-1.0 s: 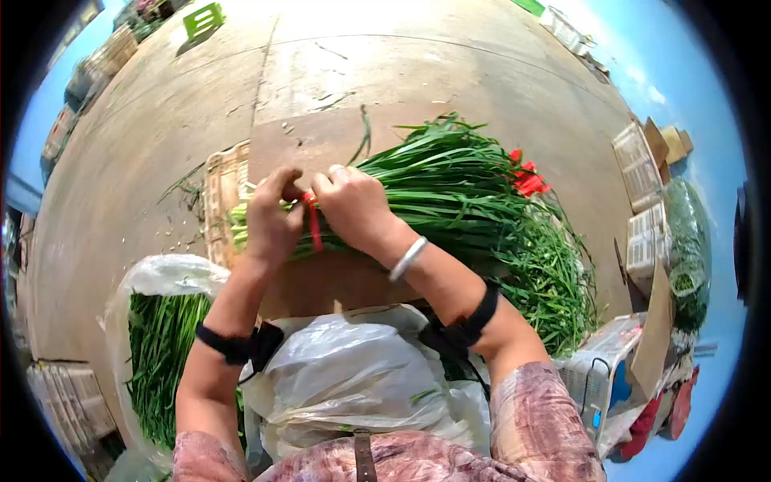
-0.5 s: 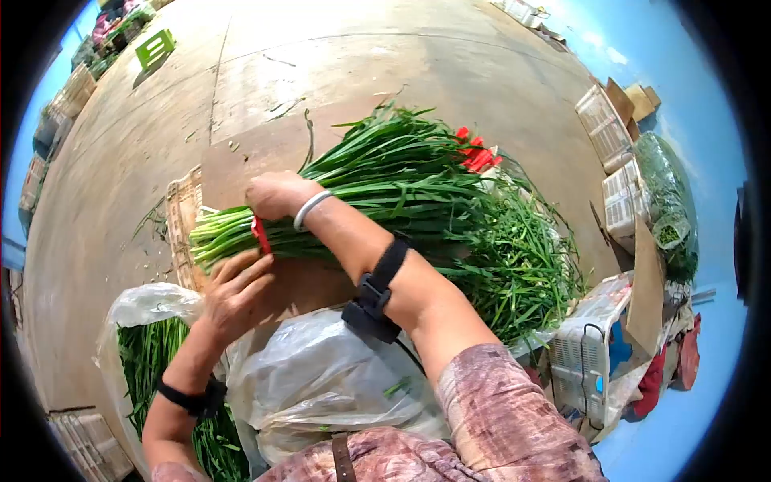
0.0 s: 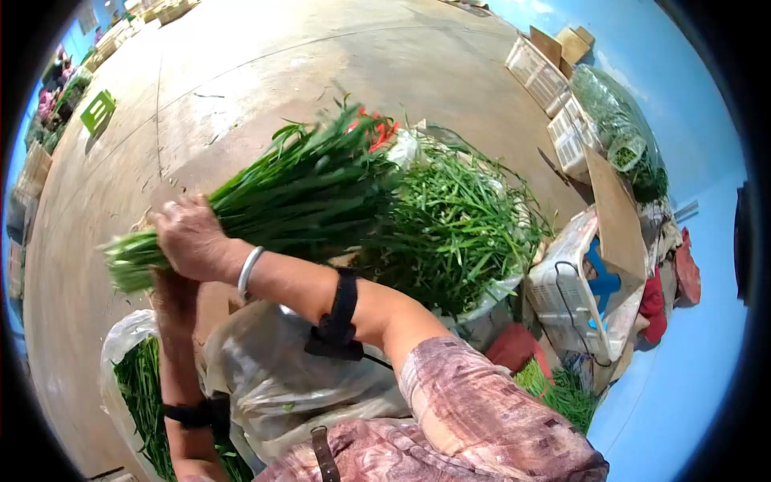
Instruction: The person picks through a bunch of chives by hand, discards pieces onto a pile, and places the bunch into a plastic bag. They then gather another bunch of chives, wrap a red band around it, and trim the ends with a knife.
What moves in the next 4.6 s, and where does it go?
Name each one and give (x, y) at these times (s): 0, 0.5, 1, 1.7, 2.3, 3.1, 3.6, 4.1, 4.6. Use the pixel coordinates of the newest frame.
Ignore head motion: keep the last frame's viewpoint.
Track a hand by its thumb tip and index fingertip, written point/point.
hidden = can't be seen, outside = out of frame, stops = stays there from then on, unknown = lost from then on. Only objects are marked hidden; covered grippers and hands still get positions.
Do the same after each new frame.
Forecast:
bunch of chives with red band: (259, 205) (216, 212) (284, 242) (269, 240) (229, 235) (222, 252) stops
large knife: hidden hidden hidden hidden hidden (340, 188) (342, 203) (321, 183) (332, 179)
left hand: (146, 264)/(172, 237) (229, 225)/(187, 130) (303, 262)/(311, 190) (324, 267)/(332, 185) (309, 225)/(297, 165) (304, 218)/(296, 191) (306, 213)/(298, 189) (305, 208)/(302, 195) (305, 216)/(297, 191)
right hand: (168, 240)/(165, 224) (362, 291)/(350, 248) (466, 367)/(463, 372) (486, 350)/(485, 354) (523, 347)/(522, 349) (364, 250)/(371, 249) (354, 249)/(369, 249) (338, 229)/(348, 232) (351, 218)/(354, 223)

